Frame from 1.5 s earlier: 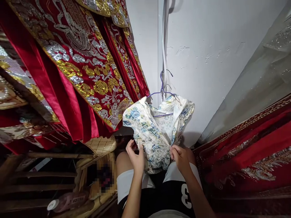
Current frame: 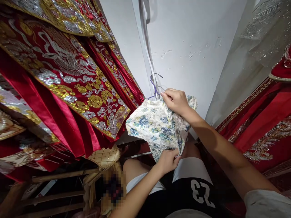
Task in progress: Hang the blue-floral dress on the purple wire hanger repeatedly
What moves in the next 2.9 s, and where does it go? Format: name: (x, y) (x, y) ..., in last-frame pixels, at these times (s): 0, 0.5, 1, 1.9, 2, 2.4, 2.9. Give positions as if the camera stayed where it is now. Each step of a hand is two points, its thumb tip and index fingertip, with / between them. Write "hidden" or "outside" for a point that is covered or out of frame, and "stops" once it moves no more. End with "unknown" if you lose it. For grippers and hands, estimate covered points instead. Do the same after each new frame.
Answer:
blue-floral dress: (162, 128) (163, 128) (156, 124) (175, 141) (174, 139) (175, 164) (165, 139)
left hand: (178, 158)/(177, 160) (158, 120)/(159, 114) (113, 109)/(118, 114) (183, 152)/(187, 157) (182, 154)/(188, 157) (161, 137)/(176, 141) (145, 145)/(142, 148)
right hand: (163, 94)/(171, 102) (165, 107)/(166, 114) (168, 125)/(175, 130) (181, 139)/(167, 144) unknown

